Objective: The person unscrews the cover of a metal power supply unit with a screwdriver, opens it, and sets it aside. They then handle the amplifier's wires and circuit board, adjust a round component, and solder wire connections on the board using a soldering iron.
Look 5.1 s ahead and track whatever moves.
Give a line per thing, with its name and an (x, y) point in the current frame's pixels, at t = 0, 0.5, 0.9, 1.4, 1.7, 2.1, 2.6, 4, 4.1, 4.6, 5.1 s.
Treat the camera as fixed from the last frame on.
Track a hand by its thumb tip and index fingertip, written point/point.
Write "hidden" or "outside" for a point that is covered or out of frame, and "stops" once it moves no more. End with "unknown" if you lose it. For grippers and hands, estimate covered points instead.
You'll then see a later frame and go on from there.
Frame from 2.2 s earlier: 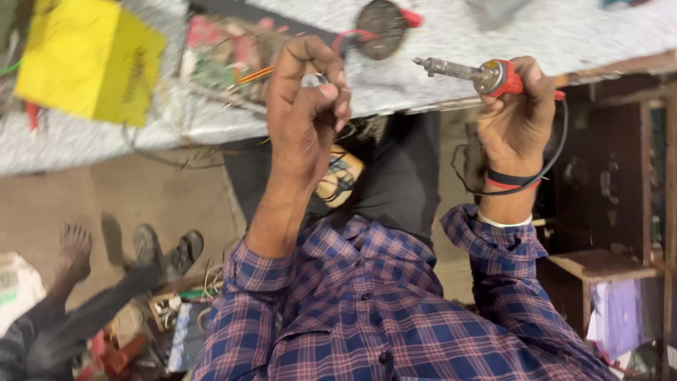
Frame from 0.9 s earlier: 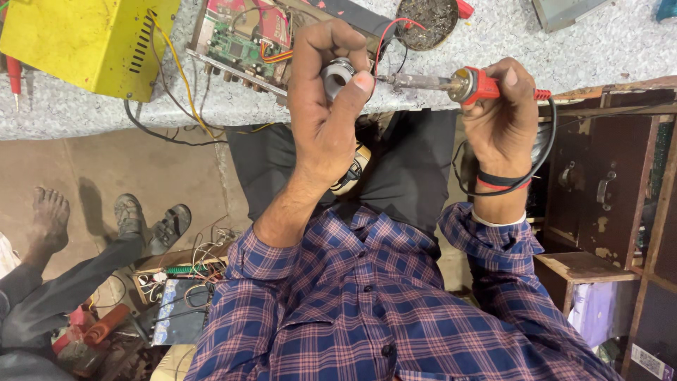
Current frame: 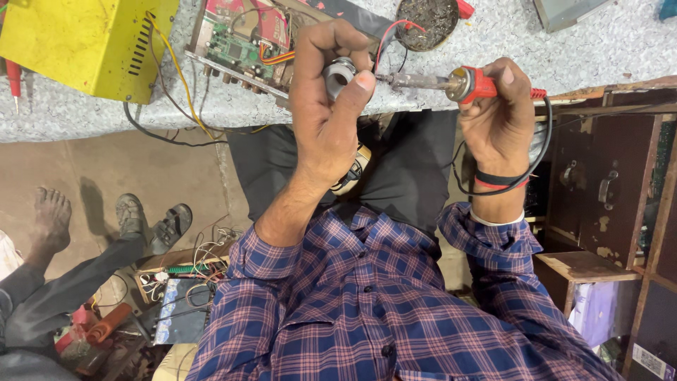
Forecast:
red-handled soldering iron: (472, 85) (526, 60) (545, 58) (539, 69) (524, 87) (481, 103) (476, 100) (518, 66) (511, 68) (485, 99) (457, 99)
thin red wire: (381, 44) (381, 44) (381, 44) (434, 14) (394, 25) (382, 37) (381, 35) (344, 41) (334, 50) (323, 60) (321, 55)
right hand: (513, 71)/(490, 84) (570, 59)/(545, 62) (586, 60)/(565, 55) (584, 72)/(559, 67) (536, 120)/(559, 100) (486, 132)/(505, 118) (482, 129)/(501, 115) (547, 91)/(557, 71) (541, 96)/(551, 76) (496, 125)/(518, 110) (462, 130)/(483, 116)

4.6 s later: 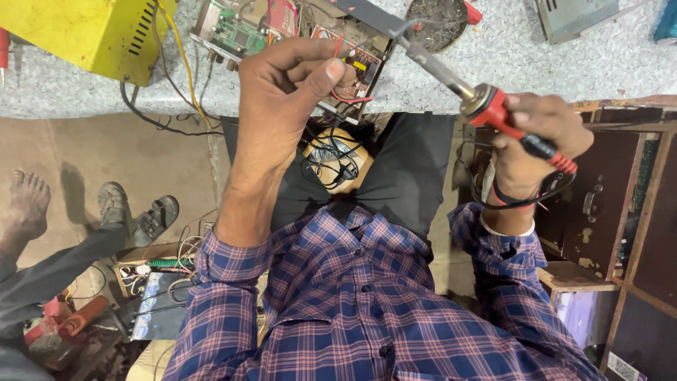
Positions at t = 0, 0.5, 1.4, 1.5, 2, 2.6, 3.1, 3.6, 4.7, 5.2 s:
red-handled soldering iron: (486, 106) (459, 103) (479, 94) (495, 80) (485, 97) (458, 108) (454, 96) stops
thin red wire: (336, 52) (335, 49) (333, 48) (326, 48) (340, 90) (328, 95) (327, 96) stops
left hand: (338, 65)/(341, 52) (335, 66)/(334, 47) (332, 66)/(333, 50) (327, 61)/(329, 54) (352, 98)/(346, 85) (342, 98)/(339, 91) (342, 100)/(339, 94) (344, 102)/(332, 97) stops
right hand: (495, 132)/(517, 118) (463, 135)/(483, 122) (490, 123)/(505, 106) (514, 116)/(535, 91) (498, 125)/(511, 99) (484, 108)/(476, 104) (486, 88)/(474, 84) (476, 86)/(468, 81) (473, 95)/(470, 91) (467, 103)/(470, 91)

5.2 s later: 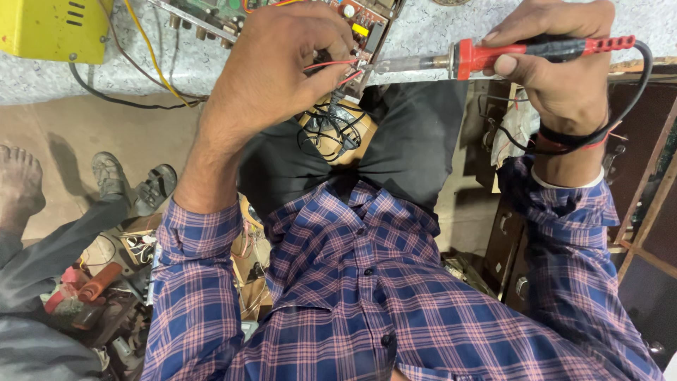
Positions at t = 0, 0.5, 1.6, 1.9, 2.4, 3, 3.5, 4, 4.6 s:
red-handled soldering iron: (468, 58) (467, 59) (481, 48) (481, 48) (479, 47) (484, 48) (494, 45) (503, 45) (500, 54)
thin red wire: (322, 65) (320, 57) (317, 51) (318, 50) (317, 51) (306, 52) (320, 78) stops
left hand: (340, 69)/(330, 64) (337, 72)/(330, 66) (336, 68)/(333, 61) (341, 66)/(334, 60) (342, 68)/(336, 60) (336, 57)/(337, 41) (316, 12)/(334, 1) outside (339, 55)/(342, 37)
right hand: (489, 66)/(493, 50) (489, 67)/(493, 47) (508, 55)/(506, 33) (507, 56)/(507, 33) (504, 54)/(506, 31) (513, 57)/(511, 33) (520, 55)/(520, 31) (530, 59)/(533, 38) (525, 67)/(527, 43)

